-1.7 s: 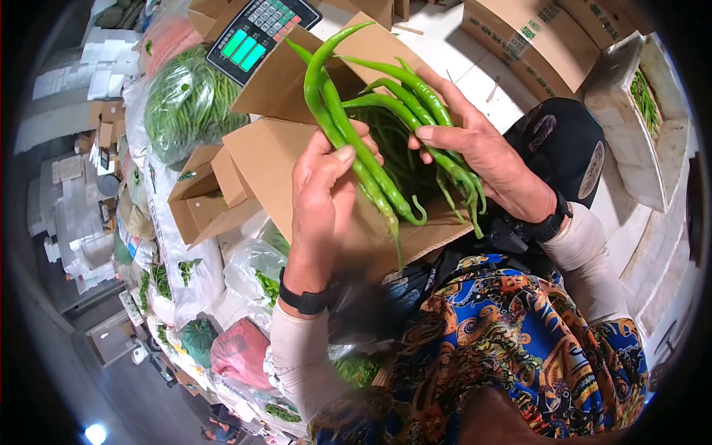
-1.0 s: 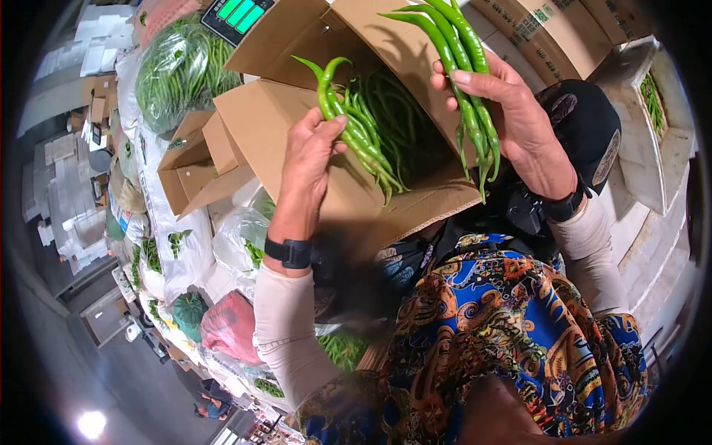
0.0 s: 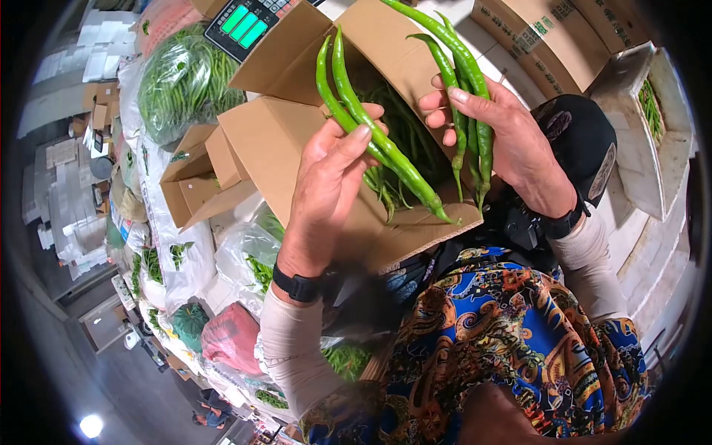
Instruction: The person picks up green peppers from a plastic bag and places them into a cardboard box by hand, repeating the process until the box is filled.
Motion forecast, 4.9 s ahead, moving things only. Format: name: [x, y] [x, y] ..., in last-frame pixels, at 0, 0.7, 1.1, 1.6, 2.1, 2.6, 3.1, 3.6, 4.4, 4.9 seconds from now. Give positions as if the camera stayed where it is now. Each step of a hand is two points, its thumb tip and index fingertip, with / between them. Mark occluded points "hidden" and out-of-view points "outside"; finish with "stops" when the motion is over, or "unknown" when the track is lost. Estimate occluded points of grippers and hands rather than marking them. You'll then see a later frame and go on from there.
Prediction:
small bunch of green peppers: [469, 95] [487, 96] [470, 100] [374, 121] [368, 130] [372, 133] [373, 144] [373, 144] [373, 144] hidden
pair of long green peppers: [367, 133] [349, 137] [372, 158] hidden hidden hidden hidden hidden hidden hidden
left hand: [361, 126]/[374, 110] [344, 123]/[345, 112] [370, 111]/[359, 106] [365, 111]/[371, 102] [360, 111]/[361, 111] [377, 113]/[376, 113] [373, 115]/[370, 117] [449, 174]/[458, 169] [417, 173]/[422, 164] [263, 281]/[259, 276]
right hand: [457, 89]/[437, 82] [478, 77]/[452, 65] [449, 90]/[431, 68] [401, 135]/[384, 105] [388, 142]/[374, 136] [394, 141]/[388, 127] [422, 100]/[414, 79] [432, 100]/[425, 81] [427, 104]/[419, 87] [404, 181]/[395, 162]

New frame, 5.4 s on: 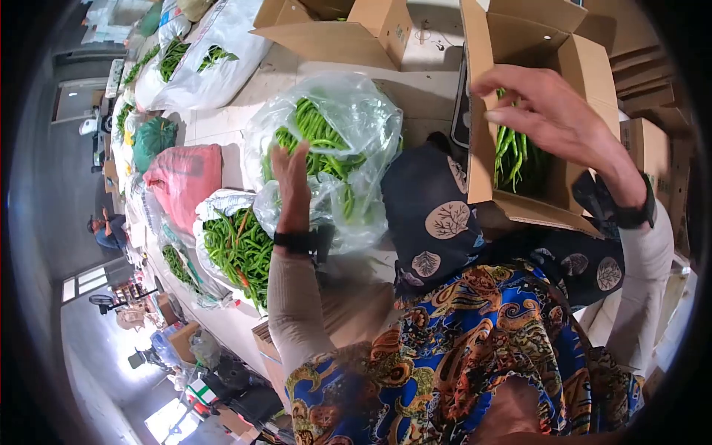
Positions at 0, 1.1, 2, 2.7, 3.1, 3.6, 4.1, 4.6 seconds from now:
clear plastic bag of peppers: [325, 161] [334, 155] [320, 162] [281, 154] [262, 151] [287, 139] [282, 144] [299, 144]
few green peppers: hidden hidden hidden hidden hidden [338, 107] [302, 156] [255, 192]
left hand: [307, 159]/[301, 151] [272, 122]/[274, 118] [286, 134]/[298, 135] [319, 169]/[311, 166] [328, 110]/[329, 92] [337, 104]/[345, 88] [307, 147]/[307, 132] [261, 181]/[256, 166]
right hand: [498, 111]/[488, 91] [391, 121]/[351, 95] [355, 154]/[330, 143] [285, 17]/[286, 41] [269, 34]/[268, 67] [308, 11]/[308, 33] [303, 15]/[308, 37] [332, 19]/[335, 40]

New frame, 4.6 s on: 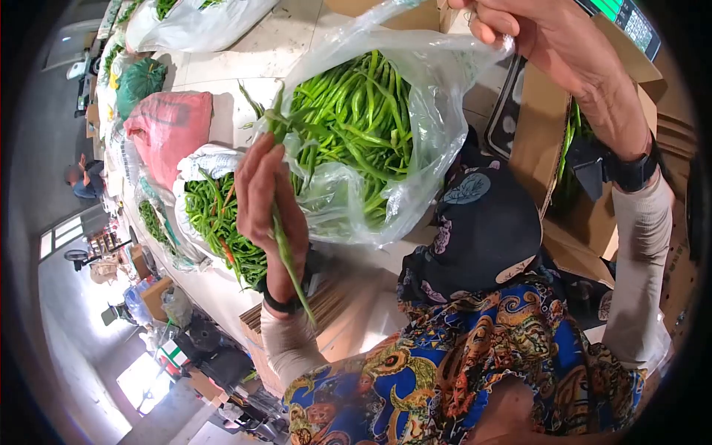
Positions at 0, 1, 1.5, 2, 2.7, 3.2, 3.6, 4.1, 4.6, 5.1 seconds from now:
clear plastic bag of peppers: [367, 131] [393, 152] [388, 156] [424, 149] [422, 155] [525, 112] [525, 112] [525, 112] [525, 112] hidden
few green peppers: [276, 178] [341, 162] hidden hidden hidden hidden hidden hidden hidden hidden
large handful of curved green peppers: hidden hidden [375, 121] [367, 115] [324, 167] [205, 180] [650, 159] [640, 154] [626, 138] [634, 135]
single long curved green pepper: hidden hidden hidden hidden hidden [221, 29] hidden hidden [689, 206] hidden
left hand: [283, 162]/[281, 142] [359, 171]/[354, 165] [402, 123]/[334, 121] [385, 127]/[327, 117] [323, 149]/[308, 136] [136, 124]/[146, 87] unknown
right hand: outside/[461, 5] [482, 19]/[492, 48] [474, 29]/[477, 52] [476, 42]/[484, 70] [482, 38]/[492, 68] [527, 27]/[509, 18] unknown

